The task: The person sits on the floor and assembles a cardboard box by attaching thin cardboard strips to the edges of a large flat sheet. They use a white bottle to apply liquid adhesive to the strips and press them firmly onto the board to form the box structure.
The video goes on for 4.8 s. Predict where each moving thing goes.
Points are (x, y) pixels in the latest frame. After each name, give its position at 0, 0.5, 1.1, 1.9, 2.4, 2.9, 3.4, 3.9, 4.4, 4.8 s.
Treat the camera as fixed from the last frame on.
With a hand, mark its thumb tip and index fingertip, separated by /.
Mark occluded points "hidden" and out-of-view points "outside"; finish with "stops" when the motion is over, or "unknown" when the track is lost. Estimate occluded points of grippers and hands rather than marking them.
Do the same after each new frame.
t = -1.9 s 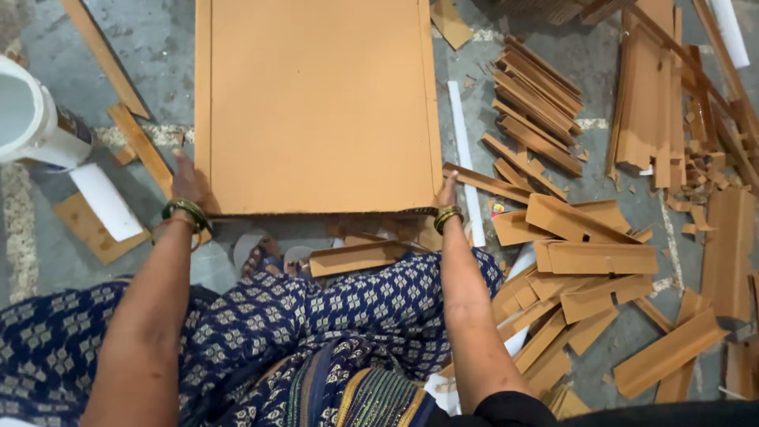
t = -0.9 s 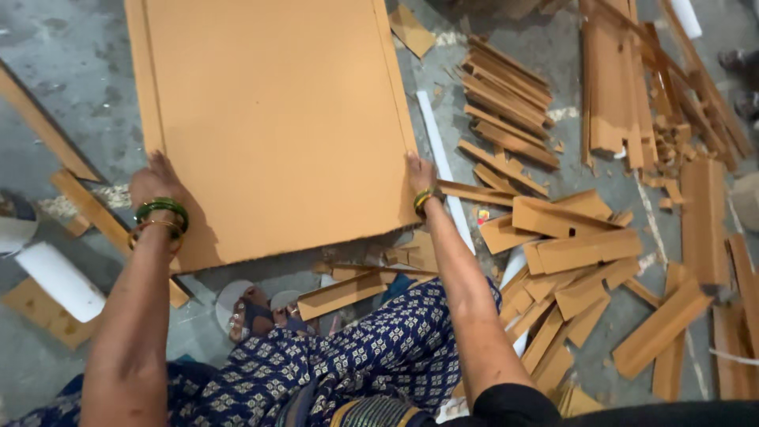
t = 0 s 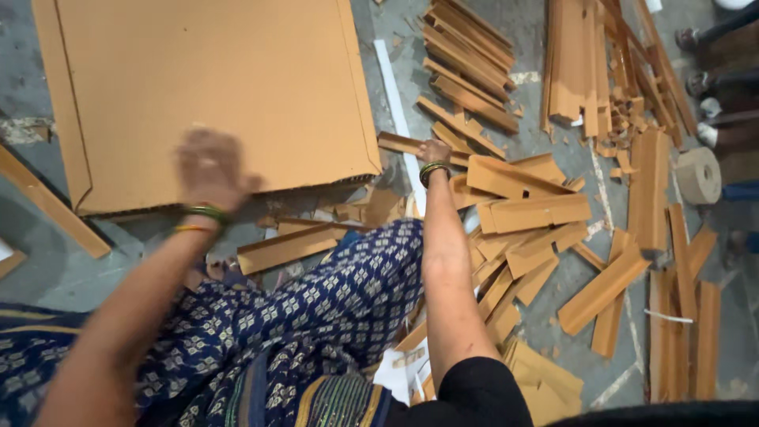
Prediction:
bunch of folded cardboard strips: (474, 104) (466, 99) (450, 53) outside stops
bunch of folded cardboard strips: (463, 128) (463, 128) (463, 128) (463, 128) (463, 125) (331, 66) (245, 81) (223, 86) stops
left hand: (257, 181)/(228, 137) (351, 177)/(338, 129) (360, 172)/(344, 126) (357, 183)/(341, 136) (360, 176)/(345, 130) (362, 173)/(346, 133) (226, 219)/(226, 216) outside/(32, 183) outside outside
right hand: (428, 131)/(424, 136) (427, 95)/(446, 72) (425, 74)/(423, 55) (405, 63)/(400, 40) (431, 114)/(432, 112) (340, 97)/(333, 96) (278, 101)/(247, 118) (83, 174)/(33, 174) (2, 190)/outside outside

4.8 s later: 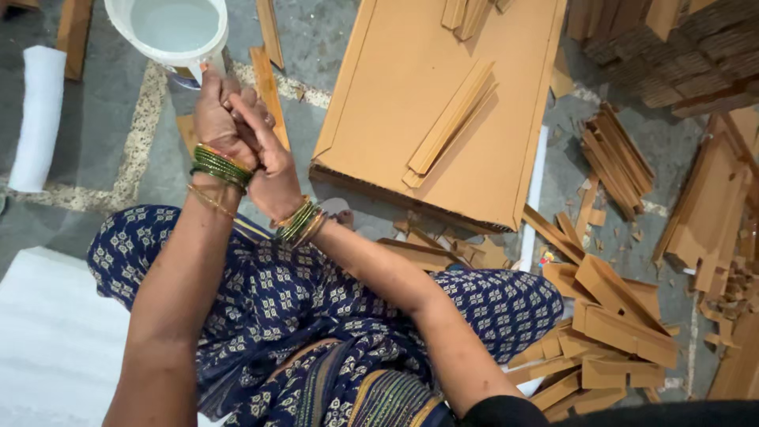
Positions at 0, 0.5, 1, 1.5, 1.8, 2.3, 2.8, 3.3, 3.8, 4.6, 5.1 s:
large flat cardboard sheet: (441, 93) (441, 93) (441, 93) (441, 93) (441, 93) (441, 93) (441, 93) (424, 102) (418, 106) (426, 107) (436, 91)
left hand: (205, 66)/(228, 98) (135, 51)/(183, 109) (200, 94)/(223, 112) (213, 102)/(246, 114) (288, 101)/(275, 80) (372, 36)/outside (337, 49)/(319, 30) (308, 120)/(291, 120) (326, 65)/(312, 75) (360, 24)/(343, 17) (342, 108)/(337, 73)
right hand: (232, 156)/(237, 101) (218, 174)/(229, 108) (256, 158)/(246, 129) (236, 111)/(224, 105) (304, 180)/(298, 153) (467, 188)/(486, 169) (458, 186)/(478, 167) (503, 197)/(497, 204) (508, 165)/(505, 169) (528, 108)/(538, 102) (503, 206)/(514, 195)

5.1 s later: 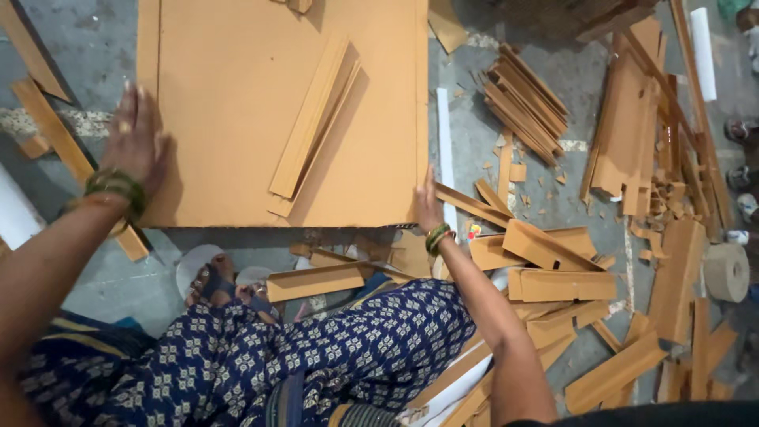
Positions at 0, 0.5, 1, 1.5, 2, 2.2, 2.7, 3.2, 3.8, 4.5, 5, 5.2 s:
large flat cardboard sheet: (285, 81) (286, 88) (315, 107) (291, 84) (295, 70) (288, 49) (296, 64) (292, 60) (285, 65) (294, 70) stops
left hand: (169, 130)/(138, 86) (148, 40)/(135, 28) outside (168, 75)/(132, 31) (147, 110)/(142, 131) (127, 95)/(138, 129) (153, 92)/(148, 109) (154, 69)/(139, 82) outside (152, 49)/(144, 58) (129, 63)/(144, 99) (131, 56)/(149, 94)
right hand: (422, 185)/(434, 166) (428, 66)/(439, 58) (434, 8)/(441, 16) (431, 146)/(432, 143) (427, 162)/(423, 184) (428, 153)/(425, 174) (428, 143)/(431, 162) (423, 122)/(428, 135) (422, 40)/(437, 41) (422, 124)/(442, 112) (438, 128)/(435, 140) (432, 128)/(426, 143)

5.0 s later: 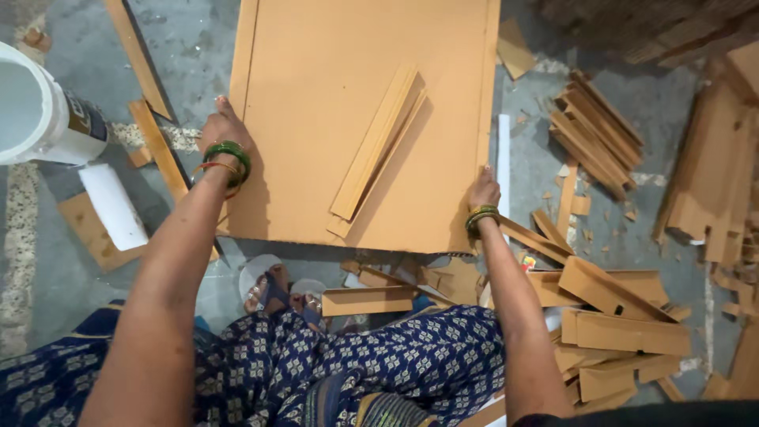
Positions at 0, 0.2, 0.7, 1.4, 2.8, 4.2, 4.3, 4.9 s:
large flat cardboard sheet: (362, 101) (361, 102) (365, 82) (357, 90) (370, 103) (361, 160) stops
left hand: (220, 96)/(226, 125) (222, 90)/(231, 120) (243, 59)/(237, 90) (250, 59)/(246, 80) (293, 19)/outside (271, 179)/(247, 143) (273, 178)/(249, 142) (280, 188)/(250, 147)
right hand: (487, 164)/(482, 174) (481, 164)/(474, 177) (478, 126)/(475, 149) (481, 117)/(483, 130) (468, 74)/(481, 48) (422, 214)/(440, 185) (405, 216)/(422, 185) (390, 223)/(409, 192)

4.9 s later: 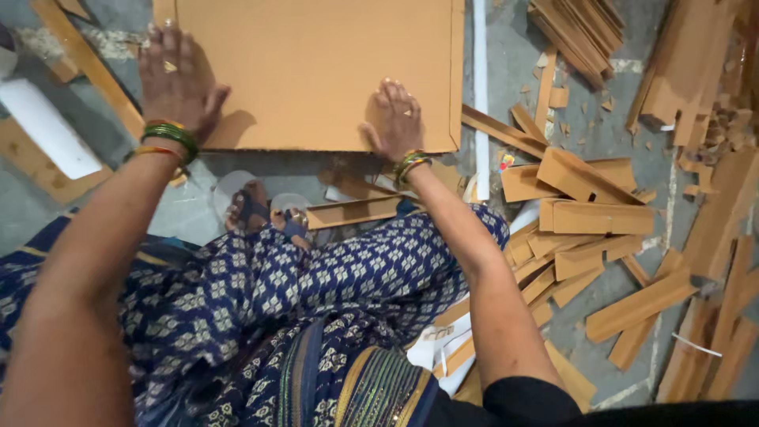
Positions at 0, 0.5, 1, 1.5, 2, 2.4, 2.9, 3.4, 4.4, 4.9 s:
notched cardboard angle strip: (585, 178) (585, 178) (585, 178) (585, 178) (585, 178) (585, 178) (585, 178) (591, 178) (189, 137) (211, 142)
left hand: (227, 93)/(182, 43) (247, 114)/(207, 62) (252, 123)/(222, 71) (176, 104)/(167, 102) (210, 227)/(204, 222) (220, 218)/(220, 212) (224, 189)/(221, 169) (208, 156)/(204, 146) (50, 82)/(120, 23) (62, 69)/(112, 24)
right hand: (357, 133)/(375, 94) (285, 155)/(288, 109) outside (236, 222)/(215, 193) (310, 230)/(333, 212) (322, 198)/(331, 195) (496, 145)/(506, 141) (558, 154)/(549, 148) (390, 138)/(385, 139) (418, 131)/(409, 120)

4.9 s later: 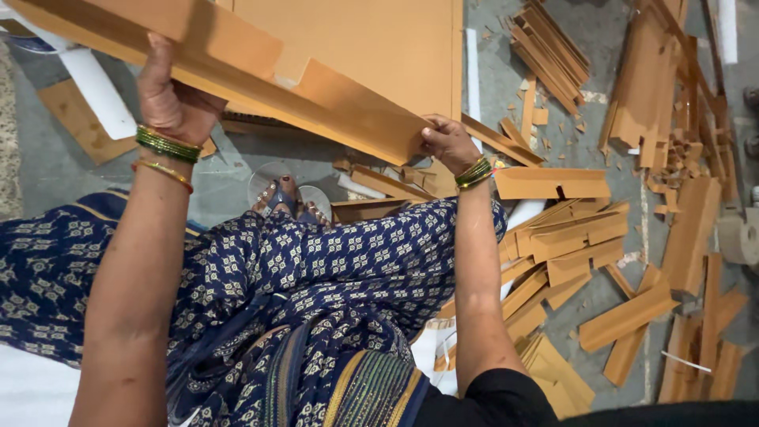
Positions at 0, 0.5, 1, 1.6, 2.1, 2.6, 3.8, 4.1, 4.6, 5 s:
notched cardboard angle strip: (267, 85) (248, 88) (253, 107) (260, 132) (303, 152) (305, 157) (256, 95) (234, 105) (254, 108) (262, 125)
notched cardboard angle strip: (553, 183) (553, 183) (553, 183) (553, 183) (553, 183) (622, 191) (261, 80) (239, 85) (260, 95) (259, 114)
left hand: (149, 34)/(187, 10) (157, 40)/(184, 18) (278, 114)/(274, 78) (153, 55)/(194, 40) (142, 68)/(184, 52) (148, 48)/(183, 28) (10, 54)/(40, 10) outside/(21, 12) (24, 84)/outside (152, 84)/(208, 39)
right hand: (426, 130)/(417, 121) (416, 131)/(407, 123) (293, 171)/(316, 86) (265, 178)/(309, 111) (524, 127)/(541, 122) (508, 182)/(526, 174) (427, 84)/(428, 67) (435, 97)/(429, 82) (426, 112)/(419, 112) (285, 161)/(324, 93)

